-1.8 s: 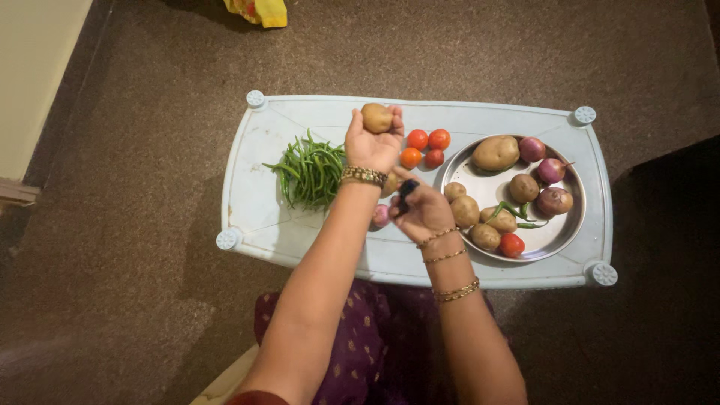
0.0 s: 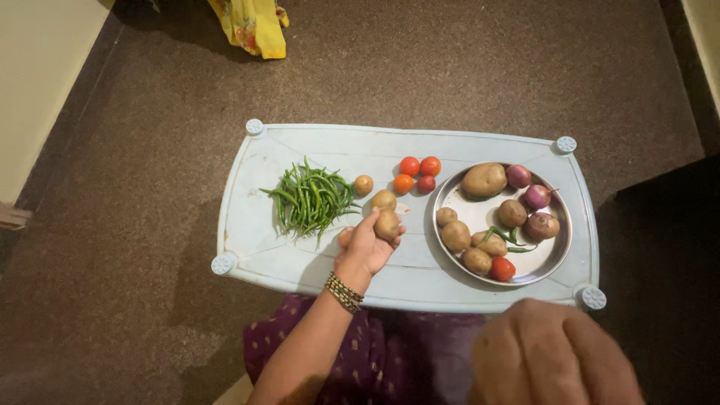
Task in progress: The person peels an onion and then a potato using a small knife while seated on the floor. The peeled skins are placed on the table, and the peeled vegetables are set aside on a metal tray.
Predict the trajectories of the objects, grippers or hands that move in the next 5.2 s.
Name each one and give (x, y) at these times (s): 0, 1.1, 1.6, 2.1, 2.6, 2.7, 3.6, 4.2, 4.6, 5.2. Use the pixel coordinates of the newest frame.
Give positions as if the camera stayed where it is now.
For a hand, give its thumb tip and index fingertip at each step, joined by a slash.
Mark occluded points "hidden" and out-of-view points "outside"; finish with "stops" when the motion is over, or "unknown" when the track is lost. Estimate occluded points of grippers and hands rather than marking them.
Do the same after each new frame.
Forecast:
small brown potato: (387, 225) (398, 218) (391, 217) (384, 216) (405, 221) (405, 221) (396, 229) (395, 222) (394, 216) (376, 201)
small black scrubbing pad: hidden (407, 201) (382, 213) (397, 207) (420, 205) (421, 205) (402, 216) (405, 214) (406, 209) (381, 216)
left hand: (375, 209)/(393, 211) (394, 211)/(397, 200) (366, 191)/(386, 190) (374, 197)/(383, 193) (395, 207)/(404, 204) (396, 207)/(404, 203) (383, 200)/(405, 206) (393, 203)/(392, 197) (389, 197)/(390, 196) (360, 187)/(378, 187)
right hand: (499, 292)/(497, 283) (410, 206)/(409, 199) (378, 224)/(376, 214) (396, 212)/(399, 204) (418, 207)/(417, 200) (417, 207)/(416, 199) (399, 216)/(397, 209) (401, 213)/(402, 210) (401, 210)/(401, 206) (379, 229)/(371, 213)

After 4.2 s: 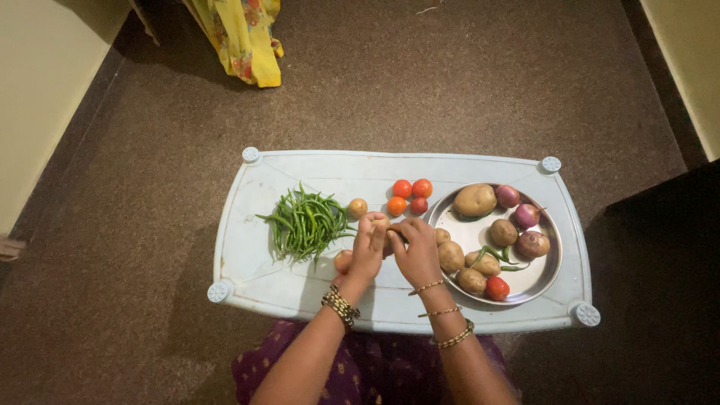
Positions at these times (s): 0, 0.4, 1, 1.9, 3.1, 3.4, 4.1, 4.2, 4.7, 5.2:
small brown potato: (386, 242) (385, 236) (367, 222) (367, 221) (370, 220) (372, 224) (377, 234) (382, 237) stops
small black scrubbing pad: (396, 234) (396, 229) (372, 237) (367, 245) (378, 241) (380, 240) (389, 225) (394, 224) (371, 238) (395, 226)
left hand: (383, 223)/(383, 217) (379, 218)/(381, 216) (351, 208)/(369, 208) (356, 213)/(364, 207) (360, 211)/(366, 205) (368, 215)/(383, 216) (363, 214)/(377, 208) (378, 223)/(385, 210) (362, 215)/(370, 213) (385, 226)/(388, 216)
right hand: (392, 233)/(393, 230) (392, 231)/(392, 226) (370, 250)/(362, 234) (373, 248)/(367, 238) (369, 245)/(368, 238) (382, 235)/(382, 229) (391, 227)/(392, 221) (396, 225)/(396, 218) (374, 242)/(373, 233) (397, 228)/(393, 217)

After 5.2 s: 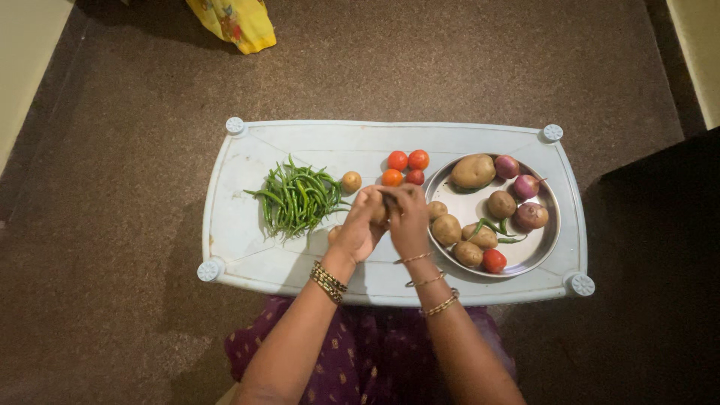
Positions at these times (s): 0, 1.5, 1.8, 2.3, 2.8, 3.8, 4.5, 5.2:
small brown potato: (380, 211) (366, 200) (367, 204) (369, 207) (371, 209) (384, 215) (380, 215) (377, 216)
small black scrubbing pad: (388, 200) (407, 187) (395, 193) (366, 200) (379, 198) (393, 197) (367, 205) (382, 196)
left hand: (378, 200)/(381, 190) (374, 199)/(365, 185) (376, 200)/(369, 188) (355, 193)/(364, 185) (360, 194)/(366, 185) (386, 206)/(385, 196) (357, 191)/(374, 187) (368, 197)/(371, 189)
right hand: (390, 202)/(386, 191) (419, 182)/(410, 173) (403, 193)/(407, 187) (368, 215)/(367, 192) (383, 212)/(381, 197) (401, 198)/(398, 195) (369, 221)/(366, 209) (384, 209)/(385, 202)

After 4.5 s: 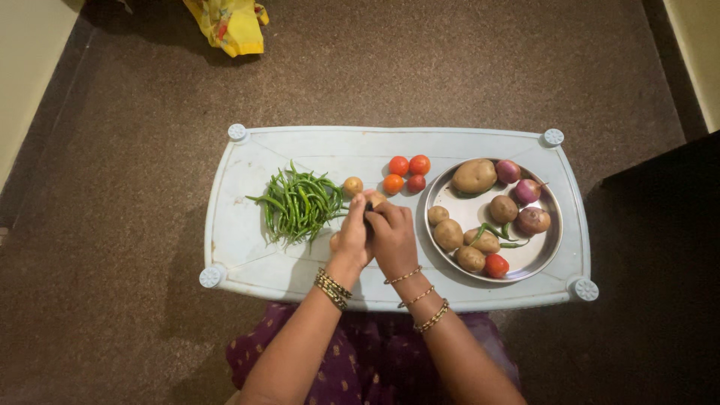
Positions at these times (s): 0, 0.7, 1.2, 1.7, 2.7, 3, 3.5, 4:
small black scrubbing pad: (369, 210) (384, 202) (385, 203) (390, 202) (381, 204) (400, 203) (367, 212) (384, 198)
left hand: (359, 196)/(376, 192) (370, 202)/(373, 195) (371, 207)/(377, 199) (379, 210)/(381, 199) (367, 200)/(375, 196) (388, 210)/(390, 204) (352, 198)/(366, 195) (366, 198)/(379, 198)
right hand: (371, 227)/(368, 214) (386, 214)/(388, 207) (388, 215)/(387, 207) (397, 205)/(394, 199) (384, 221)/(381, 210) (405, 205)/(400, 200) (367, 229)/(367, 224) (381, 214)/(381, 205)

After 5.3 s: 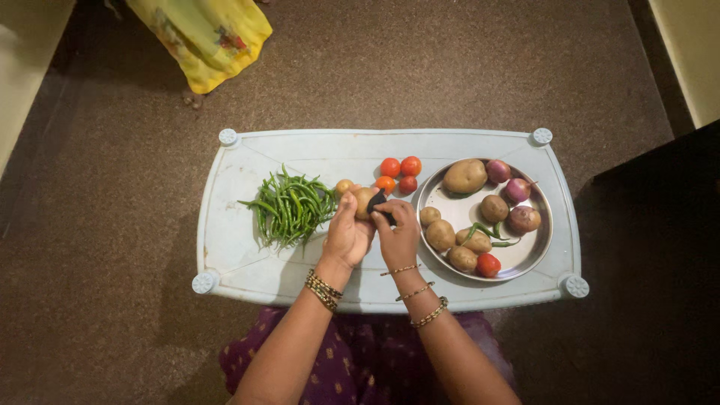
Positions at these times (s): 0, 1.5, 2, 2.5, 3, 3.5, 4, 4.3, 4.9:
small brown potato: (366, 202) (363, 211) (364, 212) (361, 208) (370, 212) (362, 209) (369, 224) stops
small black scrubbing pad: (380, 206) (392, 215) (378, 209) (367, 217) (391, 210) (364, 215) (375, 211) (381, 212) (372, 206)
left hand: (350, 197)/(358, 188) (353, 202)/(355, 192) (353, 202)/(356, 192) (346, 199)/(354, 192) (352, 201)/(363, 193) (329, 197)/(360, 192) (347, 204)/(363, 205) (344, 204)/(361, 201) (356, 202)/(367, 198)
right hand: (376, 215)/(380, 208) (394, 210)/(389, 209) (374, 216)/(380, 205) (369, 222)/(367, 212) (386, 210)/(386, 203) (362, 231)/(356, 223) (377, 213)/(375, 207) (382, 212)/(380, 215) (375, 216)/(374, 208)

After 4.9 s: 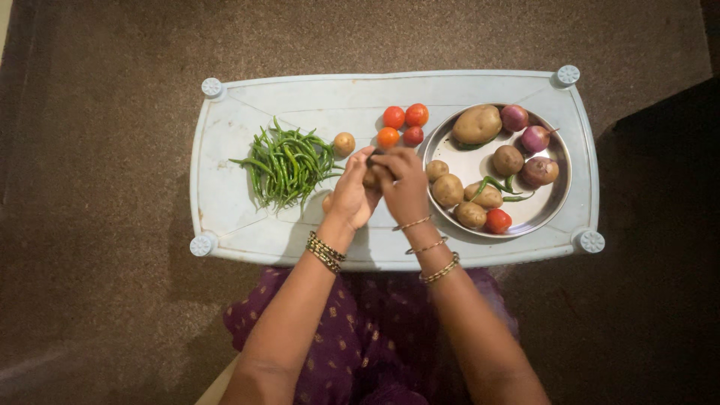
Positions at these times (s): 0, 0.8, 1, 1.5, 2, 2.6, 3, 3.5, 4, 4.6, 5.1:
small brown potato: (372, 174) (365, 160) (363, 162) (382, 172) (356, 157) (385, 171) (367, 162) (373, 174) (380, 171) (375, 172) (381, 170)
small black scrubbing pad: (376, 158) (373, 166) (382, 164) (397, 155) (360, 172) (398, 151) (368, 165) (378, 156) (388, 155) (382, 155) (390, 157)
left hand: (358, 154)/(370, 149) (348, 151)/(360, 144) (343, 152)/(357, 145) (372, 160)/(379, 152) (344, 149)/(350, 143) (382, 165)/(382, 152) (350, 150)/(363, 141) (358, 152)/(375, 146) (366, 156)/(381, 148) (363, 151)/(378, 142) (369, 153)/(376, 144)
right hand: (379, 169)/(378, 160) (372, 175)/(373, 169) (378, 172)/(380, 164) (397, 154)/(396, 150) (359, 185)/(357, 176) (400, 150)/(396, 146) (374, 177)/(370, 169) (379, 172)/(375, 162) (388, 162)/(388, 155) (382, 173)/(379, 160) (391, 166)/(389, 157)

